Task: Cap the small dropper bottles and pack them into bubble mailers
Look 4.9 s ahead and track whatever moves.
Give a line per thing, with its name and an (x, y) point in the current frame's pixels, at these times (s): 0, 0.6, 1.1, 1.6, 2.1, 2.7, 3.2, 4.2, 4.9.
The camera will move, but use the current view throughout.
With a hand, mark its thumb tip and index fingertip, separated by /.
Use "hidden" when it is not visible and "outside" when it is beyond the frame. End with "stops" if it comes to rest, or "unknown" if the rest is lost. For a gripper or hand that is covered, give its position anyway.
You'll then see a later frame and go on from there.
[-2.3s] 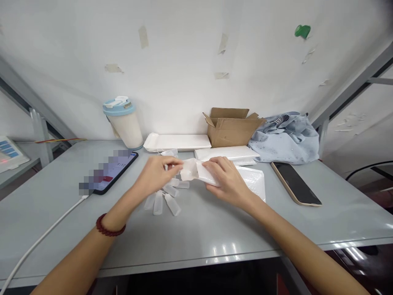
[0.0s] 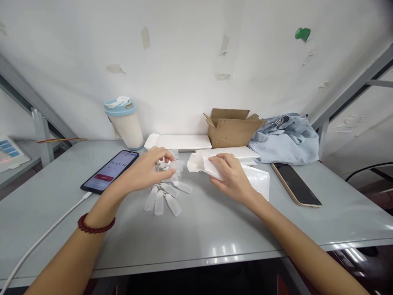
white bubble mailer: (231, 175) (231, 175) (230, 177) (230, 177) (235, 182) (213, 173) (214, 180) (214, 184) (219, 173)
small translucent dropper bottle: (171, 166) (191, 164) hidden hidden hidden hidden hidden hidden hidden
left hand: (173, 170)/(173, 166) (186, 164)/(186, 162) (188, 164)/(190, 162) (189, 165)/(192, 169) (195, 175)/(196, 177) (189, 171)/(193, 168) (193, 181)/(194, 176) (197, 182)/(189, 184) (187, 153)/(190, 165)
right hand: (214, 176)/(208, 162) (214, 176)/(208, 161) (212, 178)/(206, 163) (212, 179)/(205, 164) (207, 183)/(202, 168) (210, 184)/(209, 156) (207, 188)/(199, 160) (202, 193)/(196, 166) (213, 177)/(198, 164)

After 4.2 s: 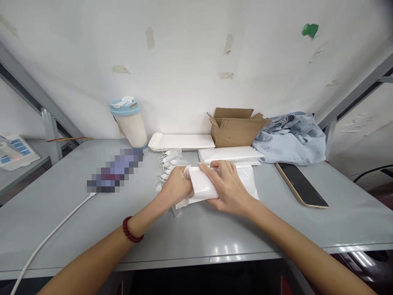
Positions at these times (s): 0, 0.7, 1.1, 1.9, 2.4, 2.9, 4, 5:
white bubble mailer: (218, 184) (223, 172) (234, 172) (236, 151) stops
white bubble mailer: (182, 141) (182, 141) (182, 141) (182, 141) (182, 141) (191, 140) (187, 143) (216, 173)
left hand: (201, 181)/(192, 183) (191, 152)/(194, 164) (197, 173)/(206, 165) (218, 151)/(211, 156) (187, 148)/(189, 146) (182, 145)/(183, 148) (182, 153)/(187, 154) (189, 169)/(191, 164)
right hand: (205, 192)/(199, 166) (216, 176)/(202, 163) (217, 175)/(206, 167) (222, 161)/(221, 152) (231, 158)/(221, 152) (227, 158)/(220, 153) (221, 160)/(217, 151) (205, 188)/(203, 165)

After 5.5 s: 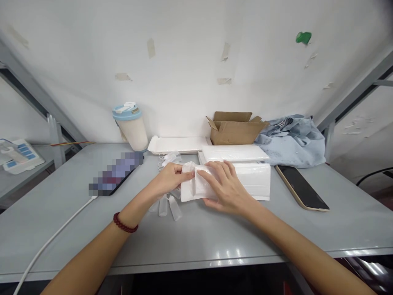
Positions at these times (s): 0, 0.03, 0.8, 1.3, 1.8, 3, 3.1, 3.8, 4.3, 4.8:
white bubble mailer: (226, 181) (225, 182) (235, 191) (234, 190) (232, 191) (231, 191) (231, 191) (235, 192) (233, 192) (232, 193)
small translucent dropper bottle: (187, 189) (187, 189) (184, 183) (191, 178) hidden hidden hidden hidden hidden hidden
small translucent dropper bottle: hidden hidden (172, 158) (172, 158) (171, 157) (179, 160) (182, 172) hidden hidden hidden
left hand: (197, 174)/(190, 183) (197, 174)/(188, 183) (182, 185)/(185, 183) (192, 181)/(196, 177) (167, 160)/(167, 157) (176, 162)/(177, 164) (179, 166)/(180, 172) (199, 188)/(203, 193) (164, 158)/(163, 156) (166, 157)/(168, 155)
right hand: (205, 195)/(199, 172) (205, 195)/(199, 173) (212, 194)/(206, 177) (212, 193)/(204, 176) (211, 194)/(203, 178) stops

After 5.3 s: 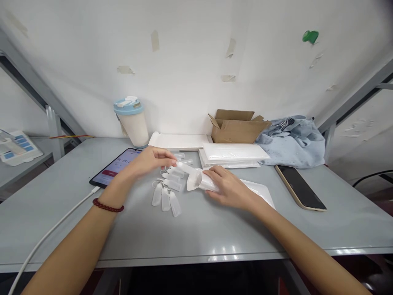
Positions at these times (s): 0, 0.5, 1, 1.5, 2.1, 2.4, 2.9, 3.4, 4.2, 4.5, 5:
white bubble mailer: (233, 190) (236, 189) (232, 178) (227, 189) (239, 180) (242, 183) (237, 186) (247, 182) stops
left hand: (177, 162)/(177, 163) (197, 187)/(200, 191) (196, 167)/(196, 165) (203, 184)/(196, 184) (199, 166)/(204, 165) (202, 180)/(211, 176) (213, 185)/(207, 194) (193, 169)/(197, 166) (157, 153)/(167, 142) (149, 144)/(160, 135) (158, 149)/(166, 145)
right hand: (210, 191)/(202, 175) (211, 194)/(201, 179) (214, 184)/(206, 164) (208, 197)/(197, 173) (221, 177)/(206, 168) (219, 181)/(215, 191) (214, 174)/(218, 176) (218, 178)/(222, 176) (216, 177)/(220, 176) (216, 173)/(219, 173) (215, 172)/(218, 173)

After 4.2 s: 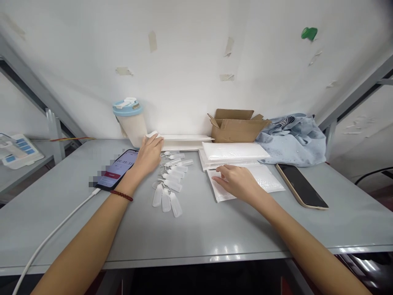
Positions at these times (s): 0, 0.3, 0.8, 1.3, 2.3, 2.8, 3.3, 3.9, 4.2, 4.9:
white bubble mailer: (181, 138) (179, 135) (180, 140) (180, 139) (180, 139) (216, 135) (236, 172) (229, 182) (228, 182) (233, 180)
small translucent dropper bottle: (166, 201) (166, 201) (166, 201) (166, 201) (166, 201) (166, 201) (166, 201) (166, 201) (166, 201) (182, 196)
left hand: (156, 153)/(166, 142) (149, 145)/(159, 135) (158, 150)/(166, 146) (159, 152)/(168, 149) (155, 153)/(164, 140) (170, 154)/(184, 147) (199, 177)/(208, 177) (203, 183)/(202, 184) (196, 178)/(188, 188) (181, 200)/(191, 202)
right hand: (216, 177)/(220, 176) (216, 173)/(219, 173) (215, 172)/(218, 173) (214, 174)/(216, 174) (214, 173)/(216, 175) (221, 171)/(214, 164) (226, 170)/(225, 178) (210, 200)/(204, 175) (212, 197)/(207, 174) (216, 187)/(208, 172)

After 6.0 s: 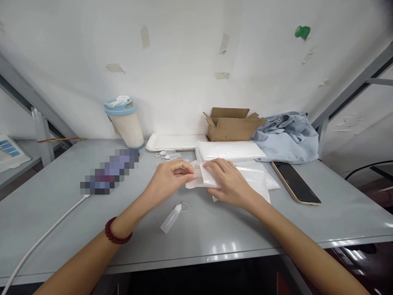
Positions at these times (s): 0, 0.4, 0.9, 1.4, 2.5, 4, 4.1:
white bubble mailer: (229, 179) (231, 177) (231, 178) (230, 180) (231, 180) (238, 189) (238, 184)
small translucent dropper bottle: (171, 219) (171, 219) (184, 169) (197, 176) hidden hidden hidden
small translucent dropper bottle: (153, 199) (153, 199) (153, 199) (153, 199) (162, 162) hidden hidden
left hand: (197, 176)/(195, 178) (185, 194)/(182, 192) (184, 174)/(183, 171) (198, 179)/(200, 180) (162, 155)/(158, 154) (199, 178)/(192, 180) (200, 183)/(192, 192)

